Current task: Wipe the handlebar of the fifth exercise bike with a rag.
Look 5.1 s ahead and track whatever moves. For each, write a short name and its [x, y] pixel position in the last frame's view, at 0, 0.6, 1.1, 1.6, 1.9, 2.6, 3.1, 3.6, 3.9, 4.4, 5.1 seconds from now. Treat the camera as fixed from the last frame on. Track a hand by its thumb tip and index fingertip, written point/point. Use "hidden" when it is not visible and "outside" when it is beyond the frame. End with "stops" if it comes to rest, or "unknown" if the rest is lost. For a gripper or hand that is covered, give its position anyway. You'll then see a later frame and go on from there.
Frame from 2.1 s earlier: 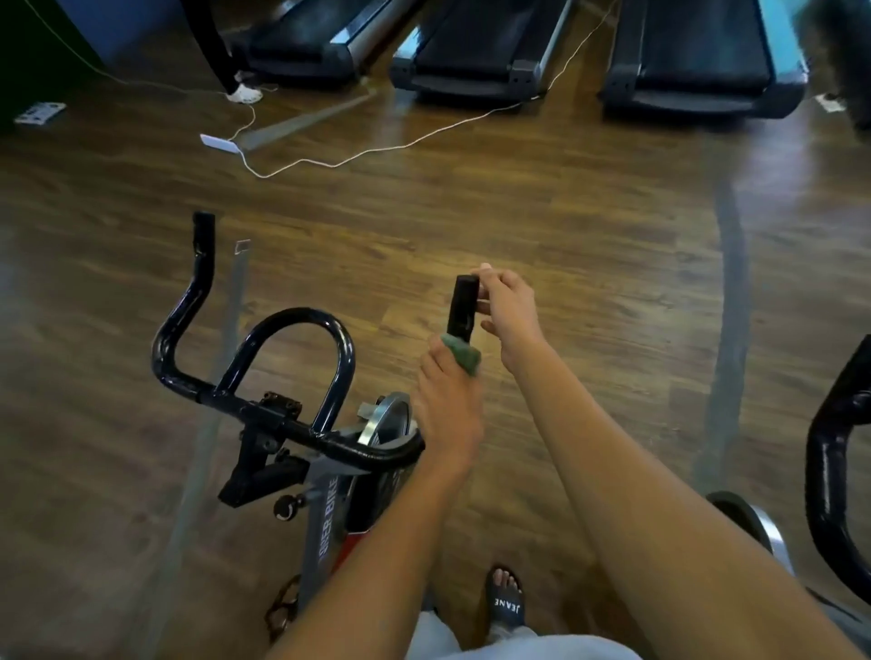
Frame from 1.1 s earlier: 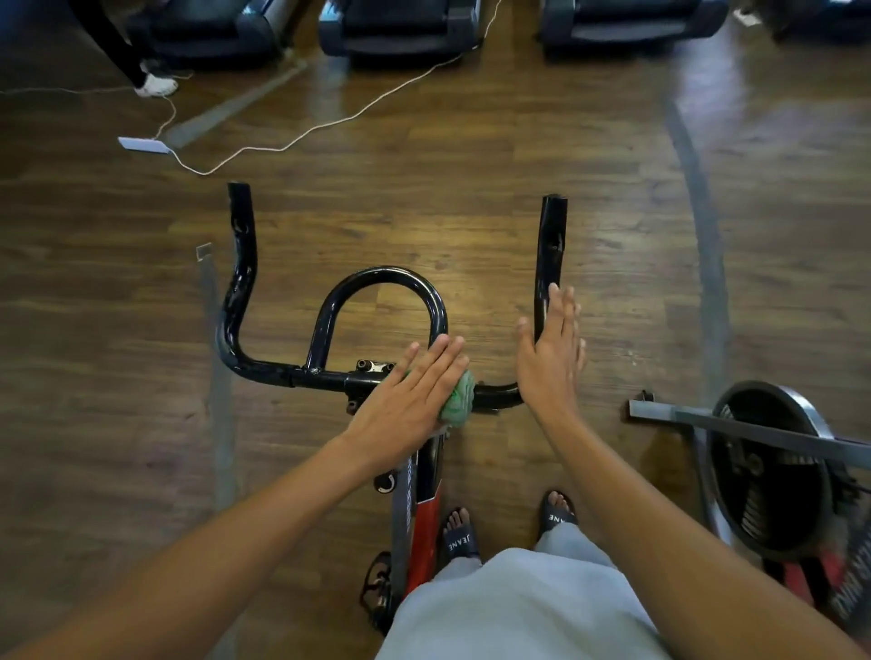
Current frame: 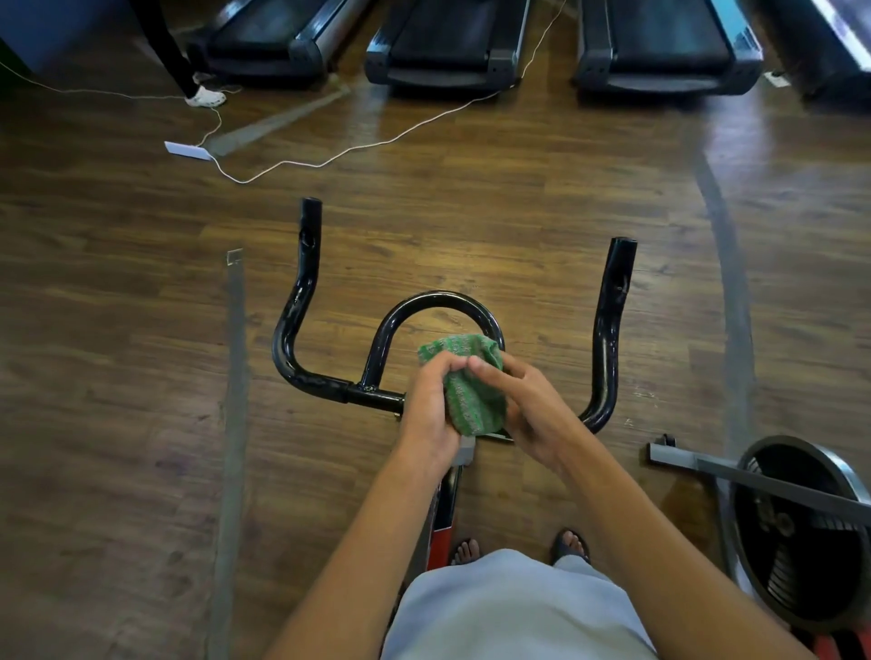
green checked rag: [467, 382] [453, 359] [445, 357] [449, 333] [443, 321] [457, 361] [460, 331] [480, 320] [488, 312] [548, 350] [481, 313]
left hand: [470, 360]/[487, 349] [439, 339]/[444, 328] [433, 350]/[443, 337] [420, 314]/[452, 326] [445, 299]/[441, 281] [425, 365]/[419, 344] [440, 279]/[447, 277] [465, 314]/[470, 317] [476, 304]/[491, 305] [356, 300]/[353, 303] [286, 316]/[295, 333]
right hand: [463, 365]/[457, 356] [462, 342]/[478, 330] [453, 356]/[465, 341] [463, 310]/[481, 266] [485, 319]/[468, 327] [472, 334]/[474, 338] [456, 283]/[432, 304] [466, 305]/[462, 301] [517, 268]/[453, 295] [533, 330]/[556, 316] [456, 313]/[484, 281]

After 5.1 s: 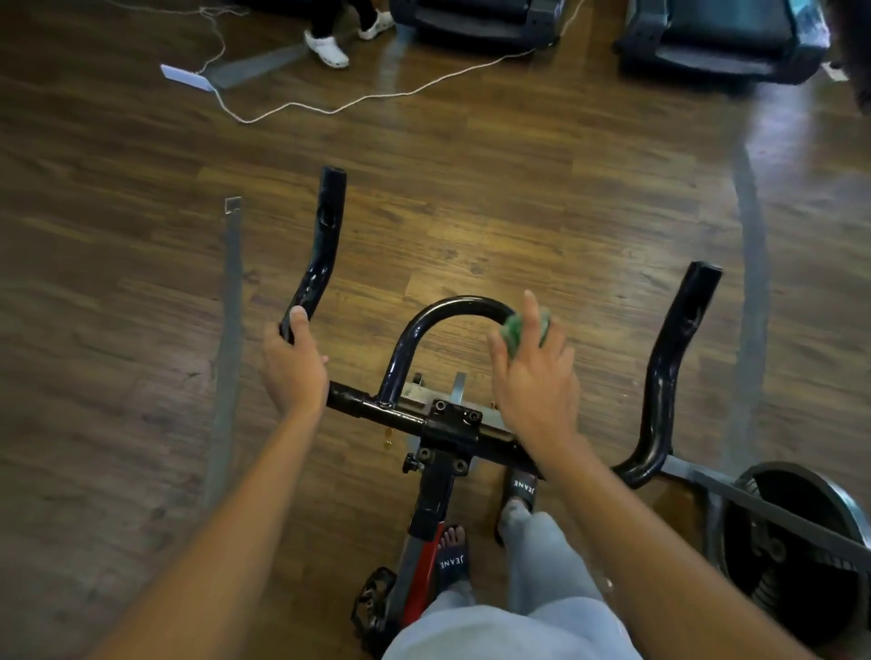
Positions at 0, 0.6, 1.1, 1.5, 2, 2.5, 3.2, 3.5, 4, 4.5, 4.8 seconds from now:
green checked rag: [523, 331] [430, 305] [392, 330] [548, 365] [529, 388] [524, 371] [398, 369] [483, 316] [581, 352] [484, 446] [468, 421]
right hand: [494, 328]/[529, 291] [355, 331]/[377, 332] [362, 313]/[396, 333] [544, 333]/[523, 348] [556, 338]/[494, 364] [540, 303]/[485, 350] [366, 392]/[397, 396] [468, 294]/[457, 327] [561, 349]/[570, 333] [496, 472]/[479, 423] [475, 435]/[463, 391]

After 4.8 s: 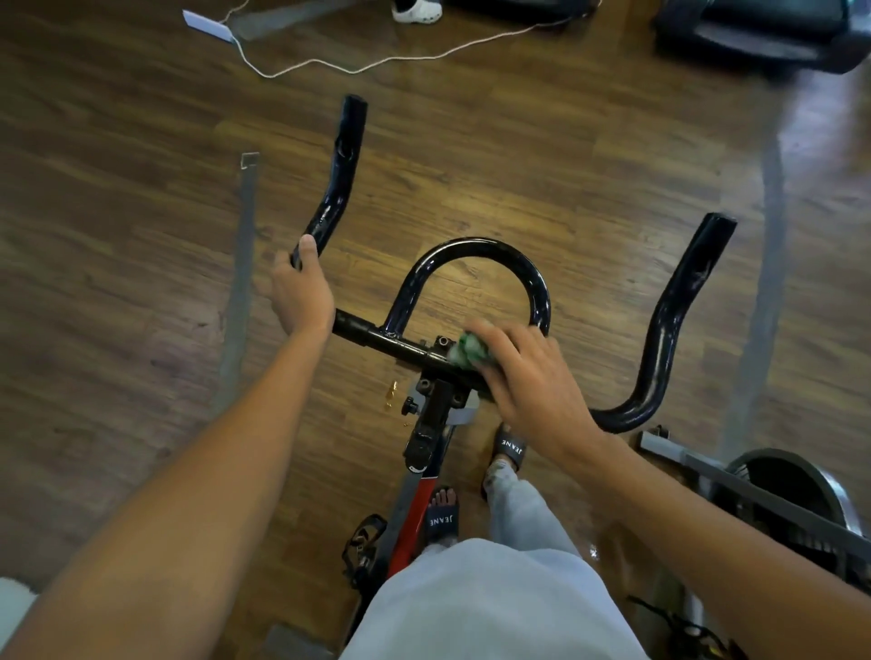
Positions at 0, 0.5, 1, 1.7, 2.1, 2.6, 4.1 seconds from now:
green checked rag: [471, 351] [417, 342] [422, 339] [432, 342] [415, 290] [325, 372] [333, 112]
left hand: [302, 234]/[310, 259] [300, 232]/[305, 253] [301, 236]/[308, 257] [303, 234]/[311, 256] [332, 222]/[338, 238] [296, 332]/[316, 346] [360, 88]/[334, 113]
right hand: [477, 364]/[468, 322] [388, 375]/[373, 343] [428, 346]/[409, 320] [431, 333]/[424, 320] [410, 234]/[385, 255] [368, 232]/[407, 263] [383, 225]/[412, 262]

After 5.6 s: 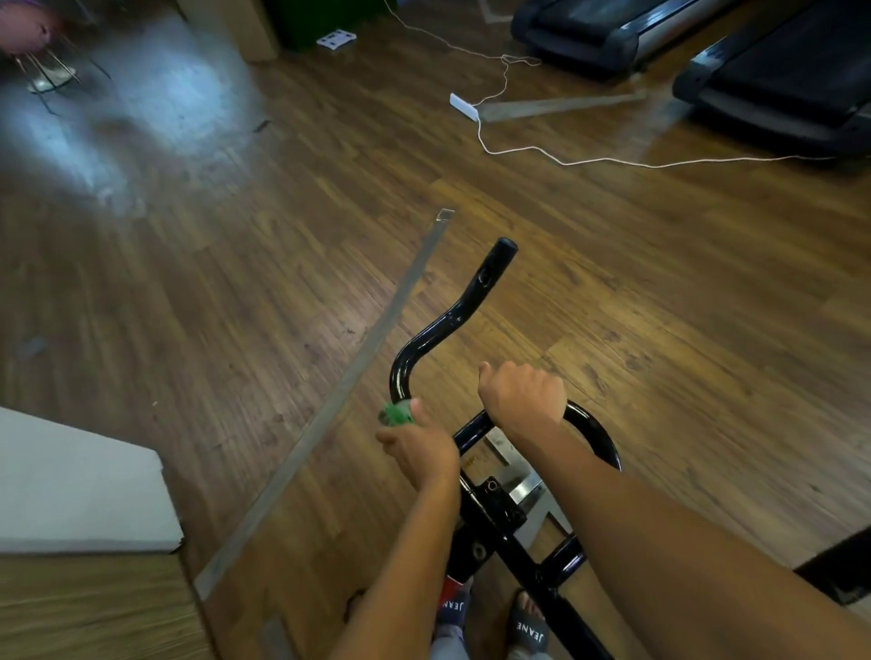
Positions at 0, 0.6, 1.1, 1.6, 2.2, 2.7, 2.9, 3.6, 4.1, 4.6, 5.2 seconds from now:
green checked rag: [397, 414] [467, 294] [488, 251] [413, 345] [354, 370] [471, 332] [494, 327] [507, 275] [448, 339] [419, 399] [498, 287]
left hand: [414, 402]/[386, 421] [484, 306]/[459, 279] [489, 220]/[505, 272] [420, 305]/[435, 350] [336, 351]/[371, 369] [483, 299]/[496, 302] [504, 264]/[497, 285] [496, 255]/[501, 243] stops
right hand: [489, 358]/[506, 405] [490, 355]/[504, 400] [494, 351]/[504, 390] [496, 350]/[506, 393] [488, 351]/[505, 389] [483, 287]/[456, 290] [505, 295]/[487, 293] [541, 236]/[520, 246] [485, 308]/[463, 312] [414, 368]/[390, 387] [514, 246]/[483, 251]

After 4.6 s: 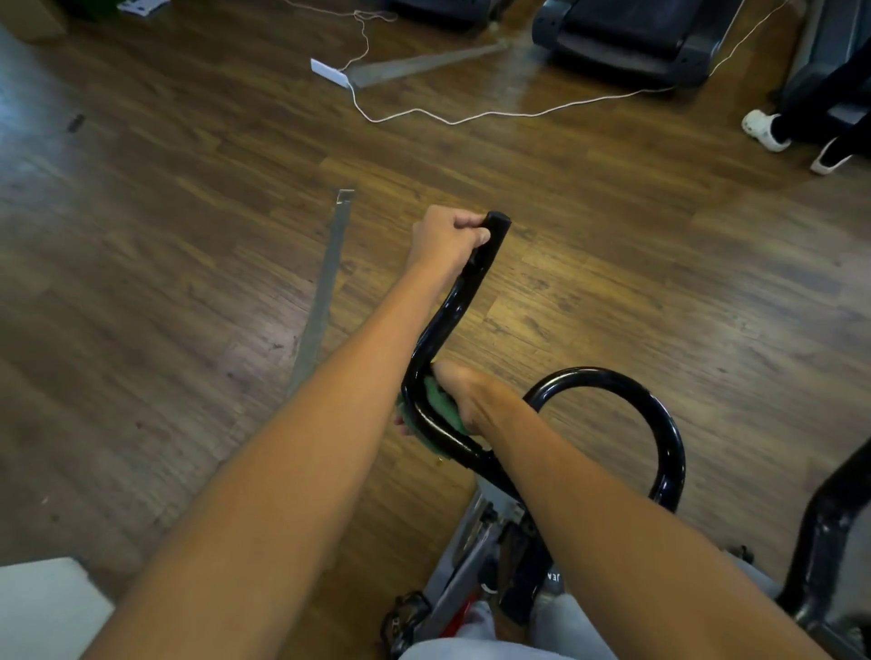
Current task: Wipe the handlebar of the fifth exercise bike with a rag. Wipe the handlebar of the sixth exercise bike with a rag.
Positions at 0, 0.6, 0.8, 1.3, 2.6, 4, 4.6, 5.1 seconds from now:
green checked rag: [437, 411] [493, 268] [473, 304] [451, 427] [702, 459] outside [741, 177] [644, 252]
left hand: [486, 236]/[483, 221] [494, 234]/[493, 215] [486, 231]/[475, 207] [483, 229]/[468, 249] [560, 389]/[539, 392] outside [690, 168]/[682, 170] [600, 264]/[595, 263]
right hand: [419, 378]/[402, 409] [500, 219]/[468, 231] [483, 265]/[453, 274] [420, 420]/[416, 445] [695, 435]/[680, 442] outside [726, 137]/[702, 169] [625, 228]/[620, 279]

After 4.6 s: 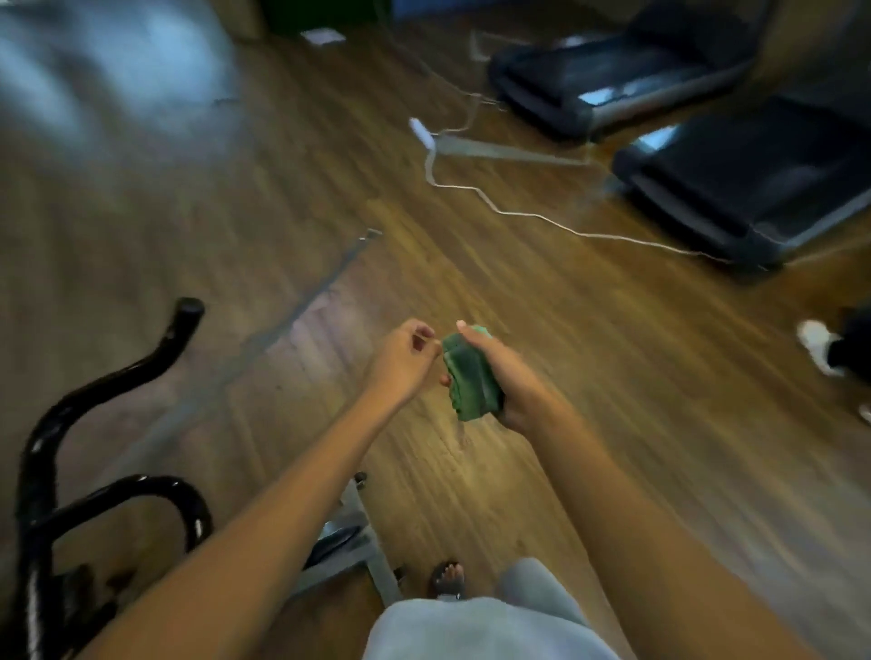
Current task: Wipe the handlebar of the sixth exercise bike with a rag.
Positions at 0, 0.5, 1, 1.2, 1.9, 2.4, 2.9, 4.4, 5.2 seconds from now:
green checked rag: [471, 373] [297, 399] [241, 623] outside outside outside outside outside outside
left hand: [438, 340]/[436, 338] [227, 391]/[229, 388] outside outside outside outside outside [222, 641]/outside outside
right hand: [451, 326]/[448, 346] [258, 367]/[254, 415] [207, 649]/outside outside outside outside outside [250, 649]/outside [140, 475]/[124, 517]

